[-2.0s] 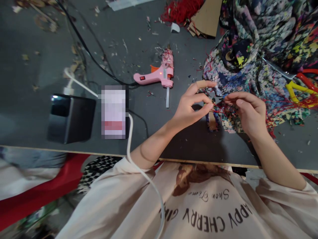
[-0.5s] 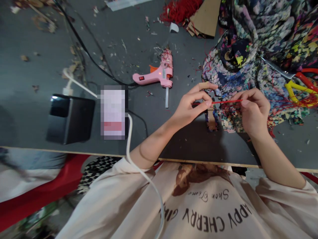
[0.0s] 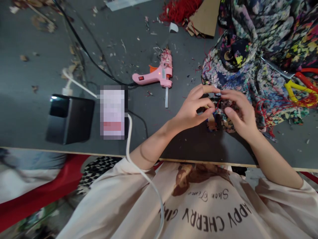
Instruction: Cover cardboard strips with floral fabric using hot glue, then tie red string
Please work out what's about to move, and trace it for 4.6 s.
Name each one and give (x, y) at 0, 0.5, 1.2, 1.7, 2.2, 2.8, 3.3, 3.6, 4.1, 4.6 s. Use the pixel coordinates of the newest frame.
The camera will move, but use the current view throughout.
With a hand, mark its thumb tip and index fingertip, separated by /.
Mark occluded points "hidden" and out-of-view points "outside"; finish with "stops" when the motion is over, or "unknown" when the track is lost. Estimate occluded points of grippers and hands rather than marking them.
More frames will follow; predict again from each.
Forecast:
left hand: (216, 109)/(213, 112) (215, 109)/(213, 110) (215, 111)/(214, 111) (218, 113)/(214, 109) (219, 113)/(216, 111) (219, 112)/(218, 111) (221, 116)/(219, 111) (220, 111)/(216, 113) (220, 109)/(214, 113) (219, 112)/(214, 115)
right hand: (224, 109)/(219, 99) (220, 109)/(218, 113) (214, 113)/(210, 110) (219, 111)/(216, 114) (220, 111)/(219, 116) (218, 112)/(217, 116) (219, 112)/(218, 115) (221, 109)/(222, 113) (222, 109)/(216, 110) (215, 114)/(218, 118)

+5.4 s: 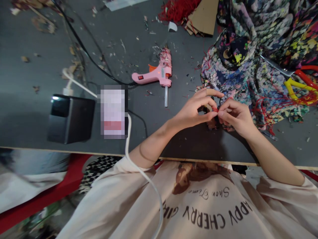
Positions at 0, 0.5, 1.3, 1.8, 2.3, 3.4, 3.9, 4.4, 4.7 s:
long red string: (217, 111) (217, 110) (215, 111) (217, 109) (219, 108) (218, 106) (217, 101) (219, 108) (216, 100)
left hand: (221, 115)/(215, 113) (218, 111)/(214, 111) (216, 106)/(211, 110) (214, 106)/(217, 105) (216, 111)/(217, 107) (214, 103)/(211, 105) (176, 84)/(170, 60) (216, 109)/(216, 108) (203, 93)/(204, 94)
right hand: (215, 112)/(220, 116) (215, 112)/(219, 115) (214, 114)/(217, 117) (216, 111)/(219, 114) (216, 110)/(220, 114) (216, 107)/(218, 114) (222, 104)/(219, 110) (217, 109)/(217, 116) (222, 105)/(218, 111)

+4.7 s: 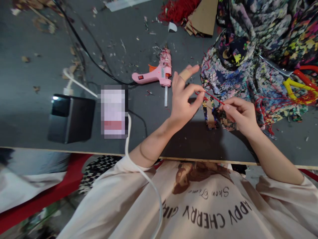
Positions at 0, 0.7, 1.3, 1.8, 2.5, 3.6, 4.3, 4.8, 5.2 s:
long red string: (216, 100) (220, 111) (216, 109) (213, 97) (218, 110) (219, 81) (192, 94) (250, 152) (202, 97)
left hand: (202, 93)/(204, 94) (216, 115)/(222, 105) (215, 109)/(212, 109) (196, 88)/(198, 90) (216, 109)/(214, 108) (146, 66)/(153, 62) (190, 94)/(193, 95) (242, 153)/(246, 157) (175, 77)/(172, 84)
right hand: (222, 104)/(217, 110) (218, 110)/(219, 116) (215, 110)/(217, 117) (221, 105)/(221, 111) (217, 109)/(217, 116) (294, 97)/(294, 103) (297, 98)/(315, 79) (215, 174)/(204, 163) (218, 114)/(221, 130)

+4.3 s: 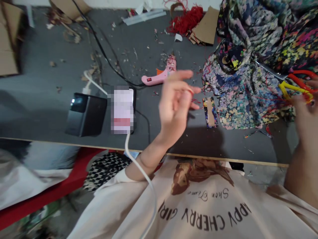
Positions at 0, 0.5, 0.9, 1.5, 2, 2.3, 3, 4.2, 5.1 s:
long red string: (194, 94) (243, 141) (202, 95) (213, 99) (218, 111) (227, 112) (191, 92) (178, 100) (173, 93)
left hand: (191, 90)/(194, 92) (234, 139)/(238, 143) (179, 79)/(176, 84) (166, 98)/(163, 102) (203, 110)/(186, 74) (232, 123)/(232, 93) (169, 65)/(165, 90) (121, 74)/(125, 71) (125, 65)/(126, 60)
right hand: (291, 99)/(306, 81) (212, 163)/(203, 153) (217, 111)/(220, 126) (260, 102)/(274, 118) (243, 115)/(244, 131) (243, 121)/(242, 136) (216, 102)/(226, 117) (217, 110)/(217, 125) (213, 108)/(212, 116)

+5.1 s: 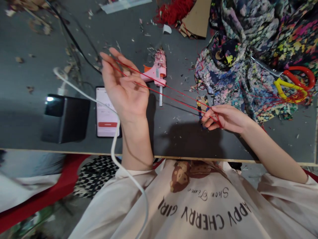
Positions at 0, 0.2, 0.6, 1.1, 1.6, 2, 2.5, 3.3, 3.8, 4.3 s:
long red string: (161, 93) (161, 92) (157, 91) (153, 88) (148, 89) (149, 90) (148, 90) (146, 90) (145, 91) (198, 110)
left hand: (104, 61)/(100, 55) (101, 61)/(101, 56) (97, 59)/(94, 54) (92, 65)/(88, 55) (72, 62)/(79, 53) (78, 65)/(81, 56) (65, 59)/(85, 45) (68, 63)/(77, 45) (65, 62)/(79, 47) (164, 107)/(166, 99)
right hand: (207, 108)/(205, 117) (209, 108)/(208, 117) (213, 108)/(210, 116) (213, 108)/(210, 115) (213, 108)/(211, 114) (214, 110)/(213, 117) (217, 115)/(213, 118) (216, 114)/(213, 115) (216, 120)/(210, 115) (234, 127)/(230, 127)

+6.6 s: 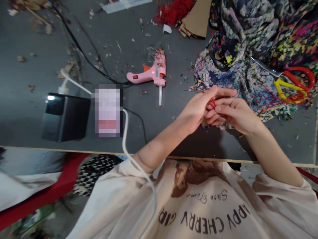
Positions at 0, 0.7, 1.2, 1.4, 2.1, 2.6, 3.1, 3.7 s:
long red string: (212, 104) (210, 101) (209, 98) (211, 101) (209, 95) (209, 98) (206, 104) (204, 99)
right hand: (211, 109)/(208, 109) (211, 100)/(205, 106) (220, 99)/(213, 101) (214, 101)/(213, 98) (226, 94)/(225, 101) (230, 92)/(220, 89) (216, 107)/(212, 104) (209, 107)/(210, 107)

